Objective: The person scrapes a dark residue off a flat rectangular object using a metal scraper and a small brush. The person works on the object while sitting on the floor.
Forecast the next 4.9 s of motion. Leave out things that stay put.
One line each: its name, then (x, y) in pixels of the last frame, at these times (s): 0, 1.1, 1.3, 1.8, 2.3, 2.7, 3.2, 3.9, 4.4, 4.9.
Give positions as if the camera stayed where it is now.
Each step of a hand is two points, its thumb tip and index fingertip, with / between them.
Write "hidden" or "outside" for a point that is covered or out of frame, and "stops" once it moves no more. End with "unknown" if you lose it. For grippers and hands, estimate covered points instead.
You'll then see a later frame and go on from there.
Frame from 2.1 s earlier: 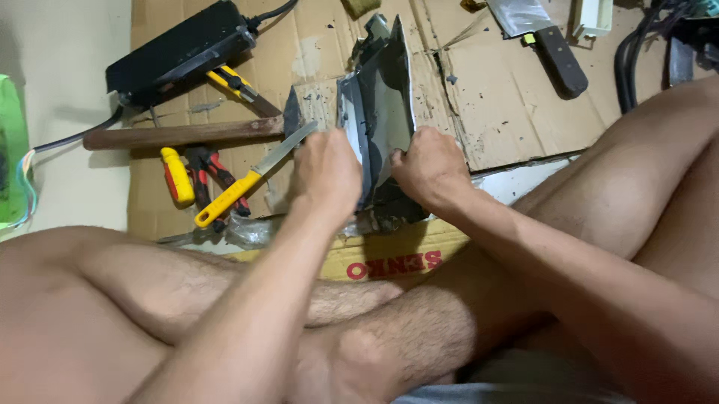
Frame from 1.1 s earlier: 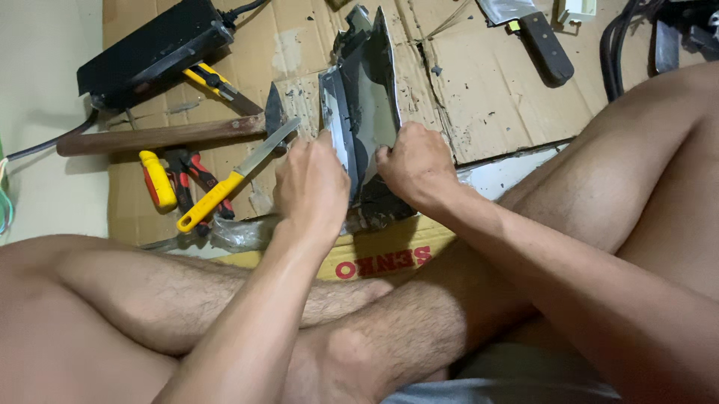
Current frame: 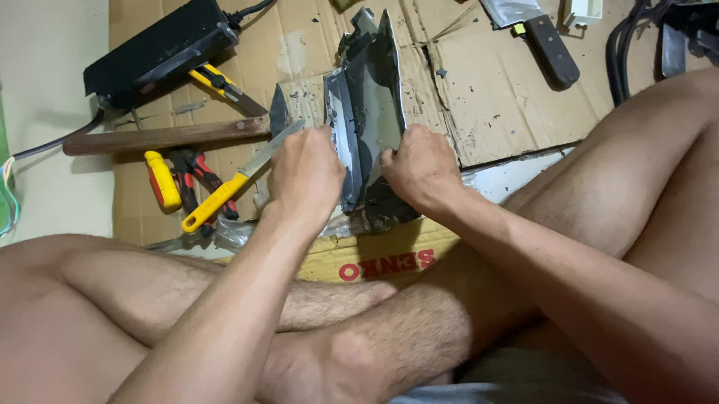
black and grey flat plastic panel: (366, 118) (367, 118) (375, 115) (393, 127) (394, 126) (397, 127) (384, 130) (390, 123) (374, 124) (374, 124)
thin metal scraper: hidden hidden (331, 136) (349, 158) (340, 153) (339, 144) (333, 148) hidden hidden hidden
left hand: (323, 158)/(327, 144) (325, 175)/(331, 157) (320, 168)/(327, 149) (330, 189)/(340, 170) (324, 183)/(331, 163) (326, 175)/(330, 156) (336, 177)/(337, 160) (328, 160)/(330, 147) (335, 164)/(337, 157) (332, 154)/(334, 149)
right hand: (389, 150)/(406, 156) (387, 153)/(406, 161) (397, 158)/(421, 161) (422, 148)/(458, 138) (422, 147)/(455, 133) (426, 149)/(459, 137) (415, 157)/(446, 148) (399, 150)/(427, 151) (396, 156)/(418, 158) (400, 152)/(422, 156)

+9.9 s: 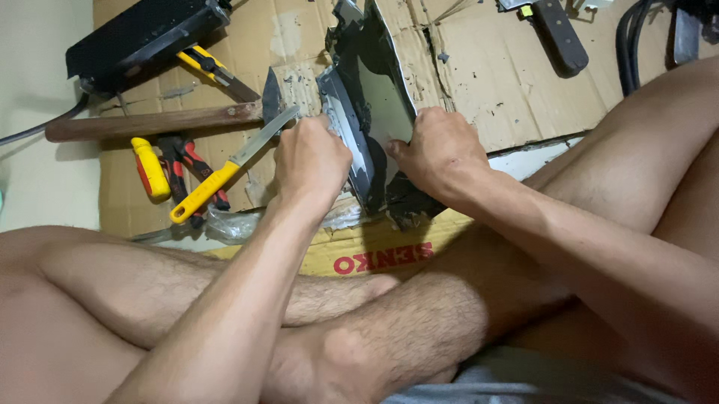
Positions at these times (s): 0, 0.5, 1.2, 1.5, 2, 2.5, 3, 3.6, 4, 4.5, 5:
left hand: (327, 143)/(327, 131) (328, 141)/(332, 136) (333, 120)/(333, 123) (331, 126)/(332, 128) (330, 137)/(333, 134) (329, 133)/(329, 125) (324, 115)/(321, 114) (331, 121)/(327, 116) (333, 123)/(331, 121) (330, 130)/(334, 129) (332, 128)/(332, 122)

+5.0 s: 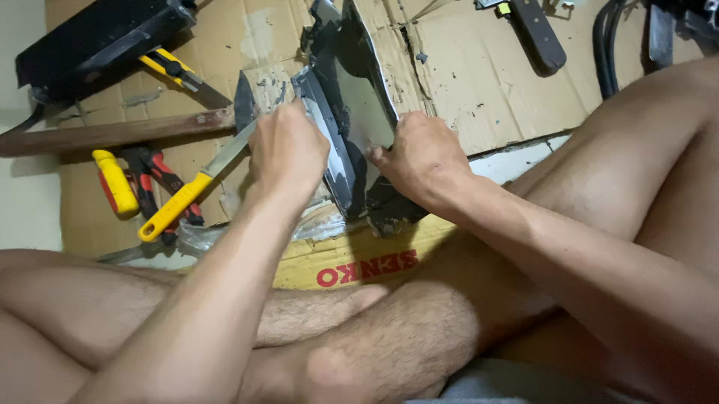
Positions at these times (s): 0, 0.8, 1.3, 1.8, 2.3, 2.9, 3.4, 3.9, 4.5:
black and grey flat plastic panel: (348, 114) (348, 118) (348, 116) (346, 115) (348, 116) (349, 116) (347, 112) (351, 116) (386, 113)
thin metal scraper: hidden hidden hidden hidden hidden (295, 95) hidden hidden (287, 116)
left hand: (309, 134)/(309, 127) (308, 133)/(310, 132) (306, 129)/(306, 130) (304, 131)/(306, 130) (301, 138)/(305, 130) (301, 130)/(300, 116) (298, 121)/(302, 117) (311, 135)/(312, 133) (280, 142)/(283, 113)
right hand: (382, 146)/(402, 150) (379, 151)/(401, 152) (380, 148)/(404, 150) (379, 146)/(403, 152) (378, 148)/(403, 152) (381, 149)/(403, 151) (382, 148)/(402, 149) (384, 148)/(401, 153) (398, 137)/(457, 136)

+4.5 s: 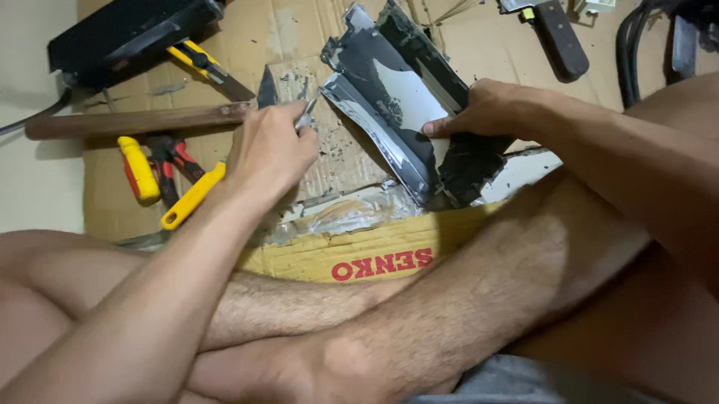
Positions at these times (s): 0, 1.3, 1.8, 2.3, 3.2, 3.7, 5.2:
thin metal scraper: (309, 109) (323, 99) (326, 98) hidden hidden (317, 86) (331, 92)
yellow-handled knife: (224, 166) (222, 164) (208, 155) (211, 159) (208, 156) (208, 156) hidden
left hand: (302, 135)/(305, 106) (318, 131)/(327, 124) (316, 129)/(325, 121) (320, 133)/(330, 134) (308, 127)/(323, 122) (301, 112)/(309, 103) (305, 129)/(302, 130)
right hand: (417, 134)/(477, 135) (381, 136)/(363, 107) (381, 137)/(362, 107) (390, 135)/(366, 109) (409, 141)/(376, 112) (413, 136)/(376, 112) (404, 142)/(380, 112)

